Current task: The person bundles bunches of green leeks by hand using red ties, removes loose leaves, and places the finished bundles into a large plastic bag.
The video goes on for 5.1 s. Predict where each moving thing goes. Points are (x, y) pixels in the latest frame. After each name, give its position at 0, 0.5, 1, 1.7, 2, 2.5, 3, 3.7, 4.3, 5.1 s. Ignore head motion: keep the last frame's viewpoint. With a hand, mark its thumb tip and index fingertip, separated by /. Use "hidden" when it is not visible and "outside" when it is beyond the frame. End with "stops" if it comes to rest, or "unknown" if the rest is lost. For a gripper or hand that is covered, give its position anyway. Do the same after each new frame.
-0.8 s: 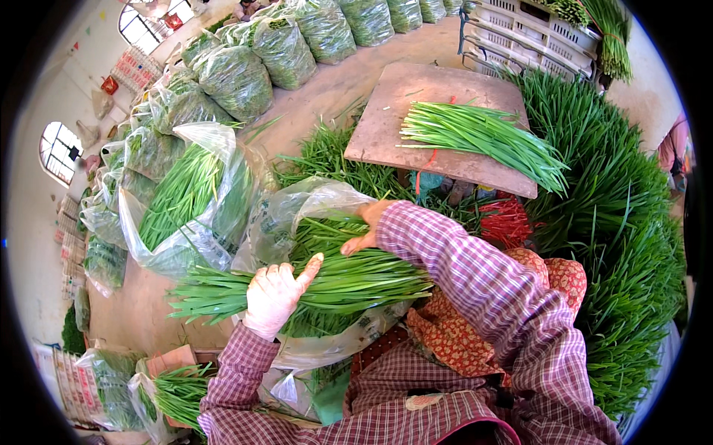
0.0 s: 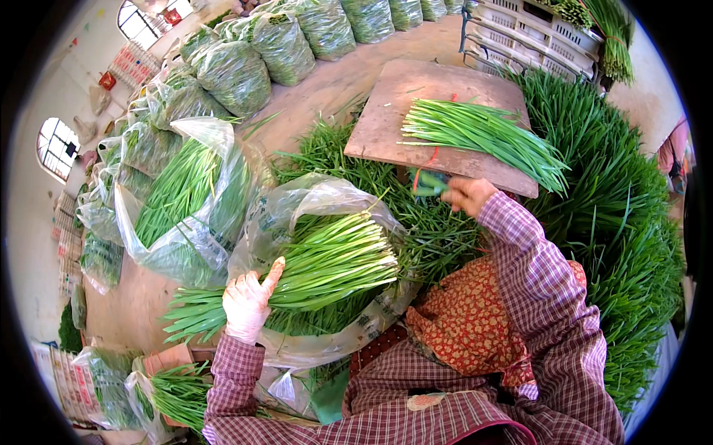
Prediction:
bunch of green leeks: (296, 283) (297, 286) (300, 282) (298, 277) (299, 275) (299, 272) (298, 268) (298, 266) (287, 265) (321, 266)
left hand: (253, 288)/(282, 260) (268, 276)/(307, 253) (262, 284)/(293, 258) (260, 286)/(291, 256) (262, 283)/(294, 253) (258, 287)/(283, 252) (261, 283)/(286, 248) (263, 275)/(292, 243) (245, 290)/(263, 250) (305, 313)/(305, 290)
right hand: (442, 196)/(441, 190) (333, 244)/(334, 231) (398, 175)/(394, 177) (368, 252)/(364, 243) (354, 252)/(353, 246) (446, 184)/(446, 181) (388, 249)/(387, 238) (378, 247)/(381, 238) (464, 219)/(464, 207) (412, 216)/(405, 186)

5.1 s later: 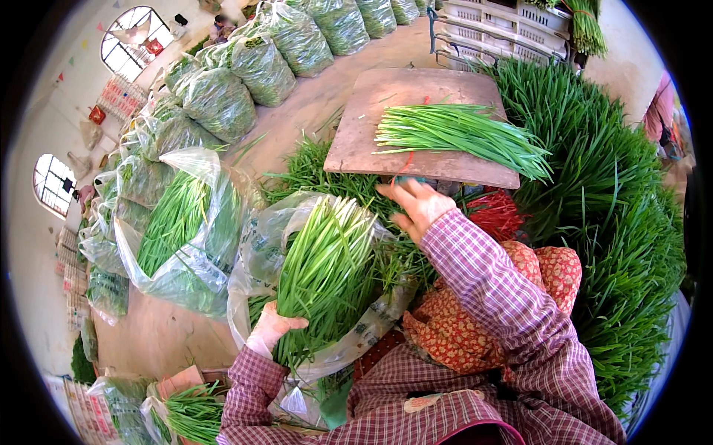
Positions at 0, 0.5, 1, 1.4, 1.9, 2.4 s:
left hand: (304, 324)/(302, 303) (308, 325)/(306, 304) (312, 318)/(305, 298) (310, 329)/(306, 305) (316, 332)/(313, 301) (315, 340)/(310, 310)
right hand: (397, 221)/(387, 193) (382, 212)/(380, 202) (352, 226)/(372, 213) (414, 193)/(417, 187) (352, 229)/(363, 219) (400, 198)/(406, 191)

